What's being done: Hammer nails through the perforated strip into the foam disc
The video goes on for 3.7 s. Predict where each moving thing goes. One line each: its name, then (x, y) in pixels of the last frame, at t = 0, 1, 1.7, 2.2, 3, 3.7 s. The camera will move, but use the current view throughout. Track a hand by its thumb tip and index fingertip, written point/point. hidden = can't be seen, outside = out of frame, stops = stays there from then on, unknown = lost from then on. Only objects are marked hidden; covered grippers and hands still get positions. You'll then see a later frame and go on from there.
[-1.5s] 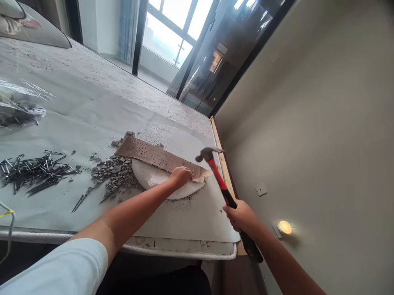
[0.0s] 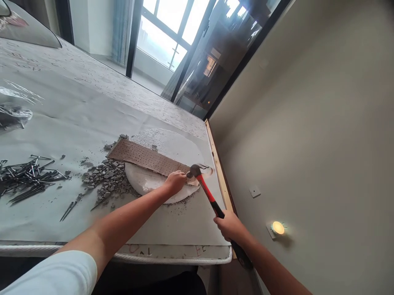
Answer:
red and black claw hammer: (214, 204) (217, 199) hidden hidden (169, 286) (168, 283)
left hand: (185, 179)/(184, 182) (179, 170)/(183, 171) (98, 191)/(99, 192) (90, 196)/(87, 199) (78, 194)/(81, 191) unknown

